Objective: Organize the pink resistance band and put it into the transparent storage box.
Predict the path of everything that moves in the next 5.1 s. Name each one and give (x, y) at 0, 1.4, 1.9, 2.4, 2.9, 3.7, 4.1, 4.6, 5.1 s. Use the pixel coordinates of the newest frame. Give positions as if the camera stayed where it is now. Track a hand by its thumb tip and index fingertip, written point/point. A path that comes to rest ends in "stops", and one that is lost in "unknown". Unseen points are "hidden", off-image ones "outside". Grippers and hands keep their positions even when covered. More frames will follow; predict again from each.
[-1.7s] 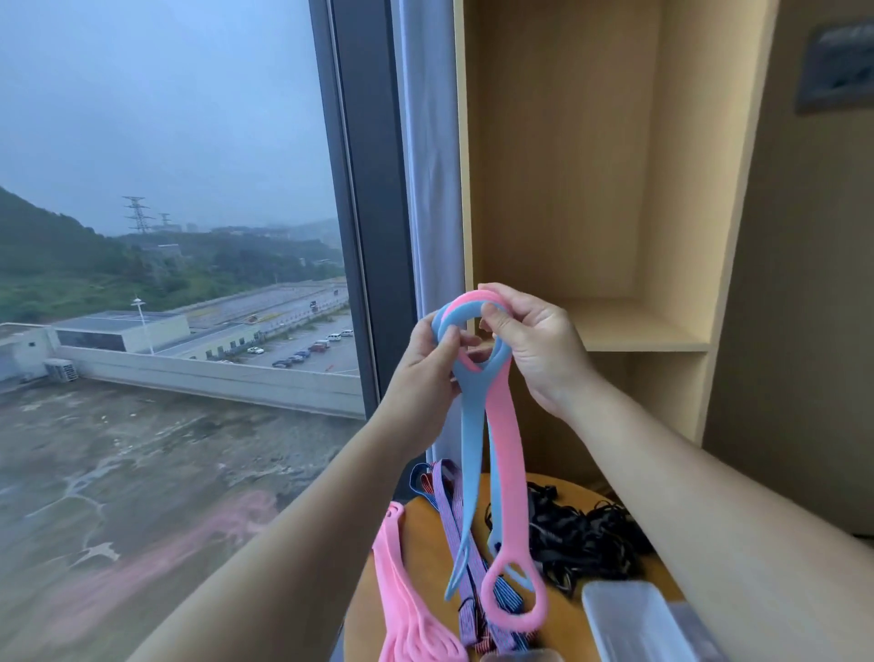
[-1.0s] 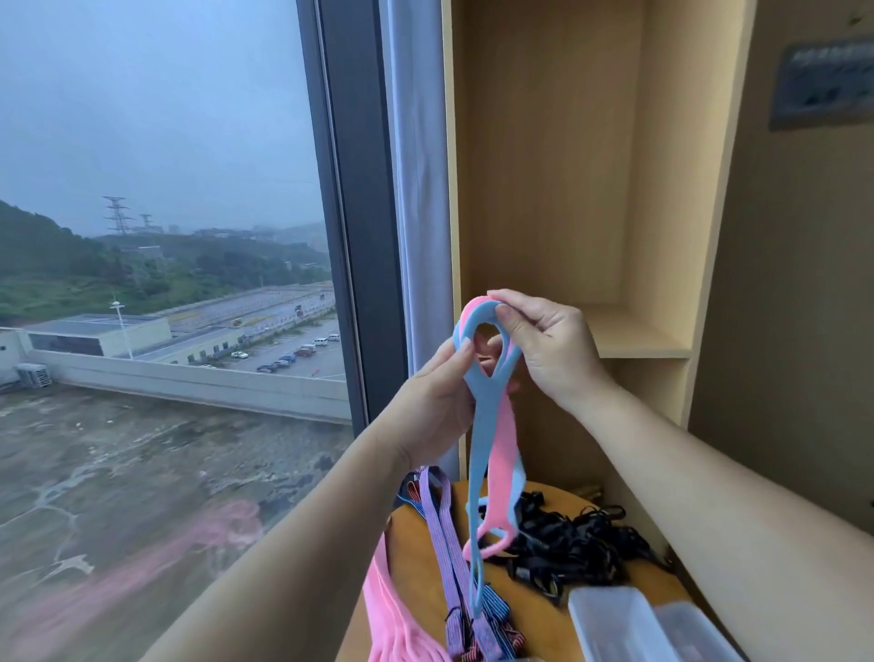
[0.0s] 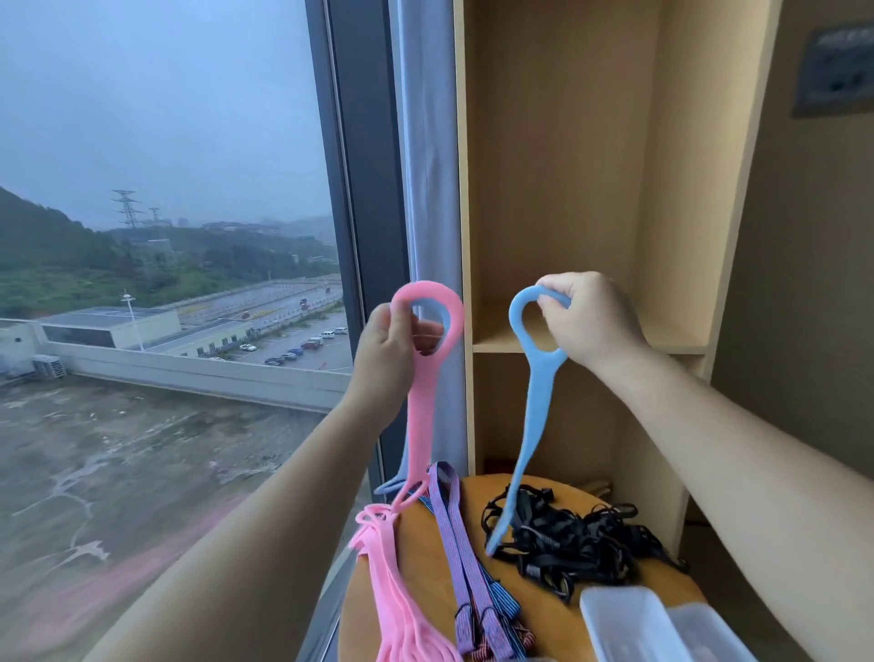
bunch of pink and blue resistance bands: (422, 382) (480, 411) (494, 429) (509, 444) (519, 452) (528, 467) (517, 466) (518, 491) (515, 518)
left hand: (398, 298)/(419, 323) (463, 301)/(492, 320) (481, 320)/(475, 316) (508, 385)/(531, 402) (493, 356)/(532, 367) (489, 428)/(508, 398) (492, 492)/(497, 424) (519, 497)/(510, 469) (486, 506)/(483, 458)
right hand: (549, 293)/(537, 296) (494, 306)/(484, 300) (502, 298)/(487, 304) (509, 307)/(503, 305) (508, 389)/(493, 368) (514, 390)/(488, 443) (500, 435)/(501, 460) (497, 471)/(490, 477) (501, 485)/(497, 527)

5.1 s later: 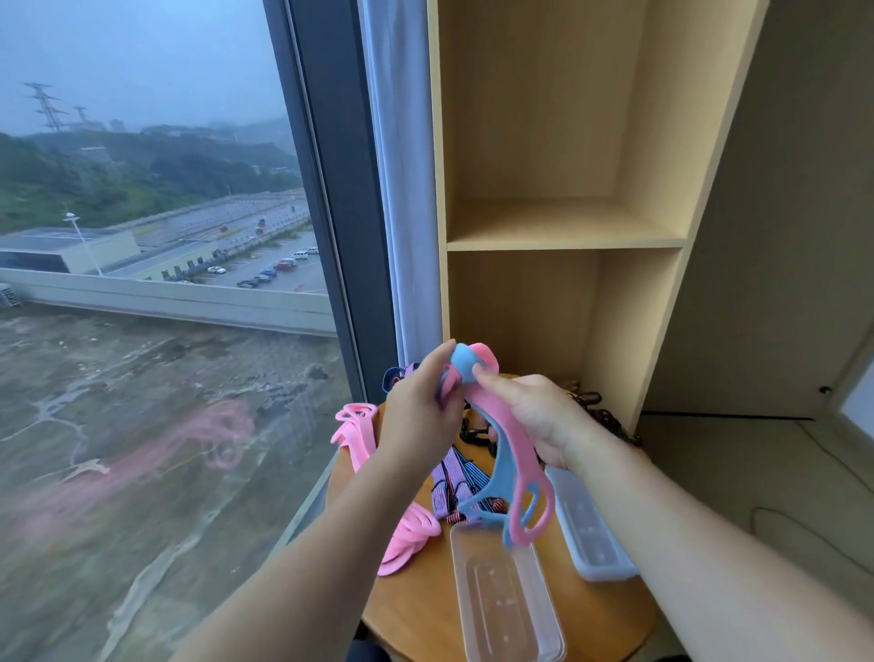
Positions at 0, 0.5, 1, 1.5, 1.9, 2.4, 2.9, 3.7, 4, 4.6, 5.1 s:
bunch of pink and blue resistance bands: (485, 396) (471, 417) (470, 443) (483, 454) (480, 458) (483, 459) (477, 471) (474, 460) (486, 463) (498, 464) (510, 456)
left hand: (456, 387)/(454, 342) (471, 438)/(462, 392) (480, 460)/(470, 431) (488, 469)/(473, 442) (482, 478)/(483, 447) (496, 476)/(462, 410) (468, 466)/(470, 416) (469, 459)/(440, 436) (489, 478)/(457, 449) (476, 485)/(473, 468) (502, 477)/(502, 457)
right hand: (471, 365)/(467, 405) (463, 404)/(470, 439) (471, 446)/(461, 443) (460, 436)/(459, 457) (454, 457)/(461, 456) (467, 450)/(465, 458) (467, 447)/(457, 448) (490, 473)/(477, 455) (502, 473)/(488, 462) (511, 448)/(482, 448) (512, 462)/(501, 435)

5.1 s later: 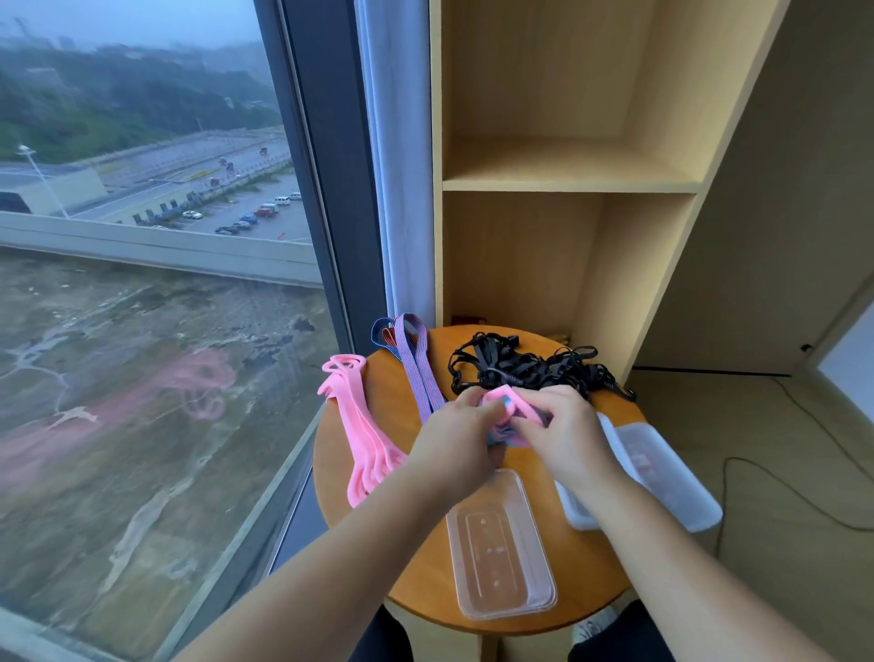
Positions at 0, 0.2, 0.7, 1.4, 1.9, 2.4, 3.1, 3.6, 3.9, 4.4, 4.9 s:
bunch of pink and blue resistance bands: (507, 411) (497, 410) (495, 456) (502, 494) (502, 509) (496, 529) (506, 532) (486, 525) stops
transparent box lid: (665, 475) (665, 475) (665, 475) (665, 475) (665, 475) (665, 475) (665, 475) (656, 481) (648, 479) (633, 482) (638, 460)
left hand: (499, 433)/(500, 412) (494, 432)/(487, 401) (486, 469)/(480, 461) (506, 517)/(506, 478) (500, 545)/(500, 476) (503, 567)/(486, 491) (484, 517)/(500, 489) (590, 482)/(599, 458) (619, 480)/(639, 459) (596, 484)/(625, 459) (593, 475)/(617, 449)
right hand: (511, 417)/(500, 389) (499, 411)/(497, 385) (494, 457)/(490, 447) (512, 504)/(515, 499) (517, 500)/(518, 502) (496, 541)/(497, 492) (522, 516)/(508, 488) (709, 475)/(704, 491) (700, 482)/(696, 481) (693, 489)/(682, 486) (689, 464)/(689, 456)

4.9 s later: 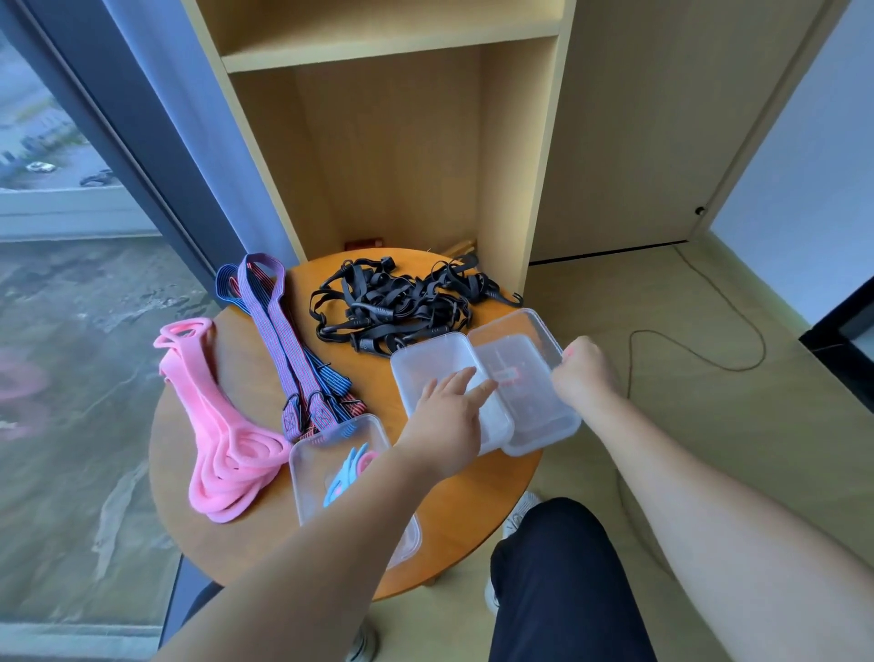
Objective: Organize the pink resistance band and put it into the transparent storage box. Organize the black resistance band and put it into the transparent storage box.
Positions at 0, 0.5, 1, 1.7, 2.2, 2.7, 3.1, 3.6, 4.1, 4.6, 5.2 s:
transparent storage box: (351, 487) (351, 487) (351, 487) (351, 487) (351, 487) (351, 487) (351, 487) (348, 509) (346, 505) (299, 523) (305, 521)
transparent box lid: (522, 373) (389, 420) (335, 498) (346, 498) (356, 502) (344, 508) (339, 509) (339, 507) (339, 505) (294, 522) (300, 519)
left hand: (464, 407)/(489, 371) (344, 427)/(352, 406) (297, 505)/(295, 496) (302, 516)/(308, 489) (322, 520)/(301, 454) (333, 513)/(318, 451) (312, 528)/(320, 488) (306, 514)/(322, 457) (310, 502)/(315, 449) (260, 517)/(264, 465) (220, 493)/(225, 464)
right hand: (568, 367)/(568, 359) (451, 414)/(447, 368) (402, 480)/(389, 434) (410, 477)/(391, 456) (410, 488)/(391, 460) (339, 471)/(350, 415) (337, 462)/(349, 411) (340, 499)/(345, 442) (336, 493)/(340, 440) (283, 516)/(293, 458) (337, 477)/(330, 442)

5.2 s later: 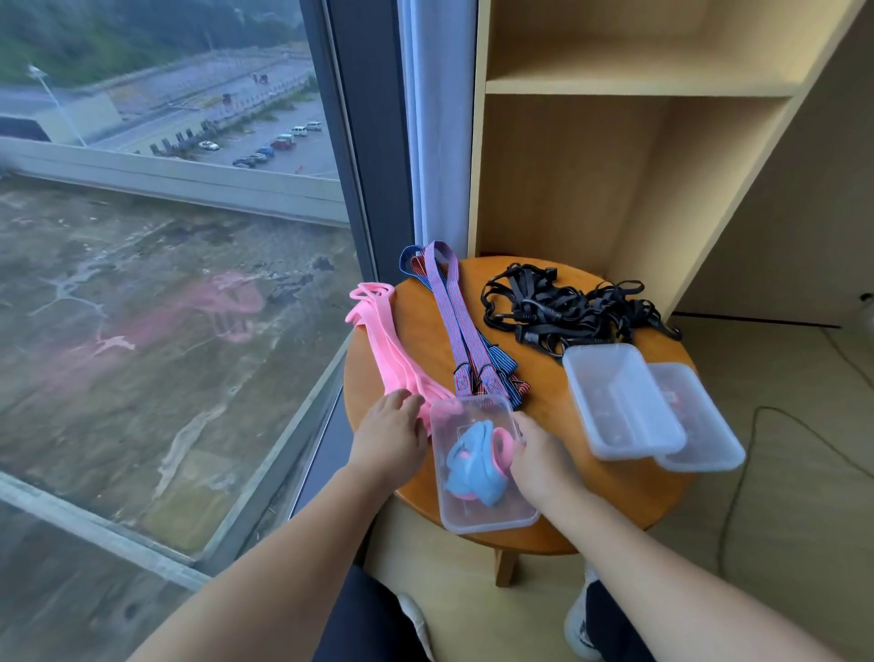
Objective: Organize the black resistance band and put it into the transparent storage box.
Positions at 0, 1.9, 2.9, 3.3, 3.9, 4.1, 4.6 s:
transparent storage box: (623, 400) (623, 402) (582, 372) (491, 425) (481, 431) stops
bunch of pink resistance bands: (395, 362) (394, 359) (388, 341) (389, 328) (376, 247) (384, 218) (370, 172)
left hand: (416, 421)/(417, 401) (408, 405)/(413, 398) (404, 363)/(403, 365) (388, 314)/(395, 314) (369, 183)/(374, 187) (365, 112)/(369, 127) outside
right hand: (513, 438)/(506, 408) (629, 463)/(629, 464) (609, 441)/(582, 432) (503, 493)/(493, 504) (462, 321)/(459, 315) (411, 125)/(421, 70) outside

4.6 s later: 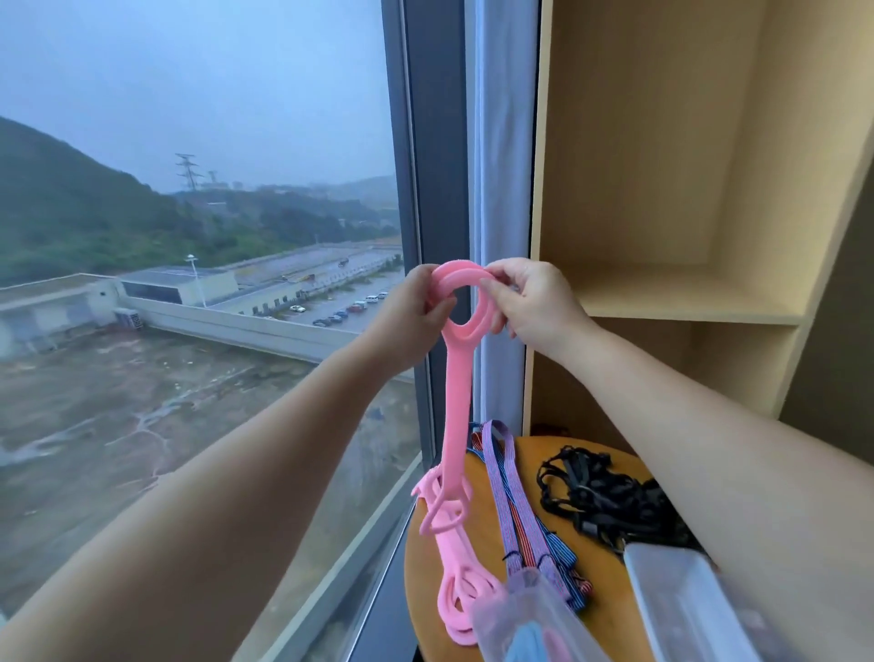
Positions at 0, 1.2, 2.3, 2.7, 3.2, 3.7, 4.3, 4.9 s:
bunch of pink resistance bands: (457, 389) (605, 427) (608, 430) (621, 453) (616, 435) (610, 417) (602, 426) (640, 428)
left hand: (446, 296)/(454, 284) (567, 270)/(582, 269) (599, 356)/(627, 363) (614, 328)/(643, 363) (616, 363)/(620, 363) (613, 337)/(612, 325) (602, 340)/(601, 326) (573, 395)/(619, 374)
right hand: (477, 275)/(472, 276) (632, 224)/(608, 278) (628, 289)/(620, 276) (639, 348)/(608, 345) (629, 396)/(631, 359) (588, 435)/(615, 420) (590, 425)/(600, 417) (631, 370)/(603, 409)

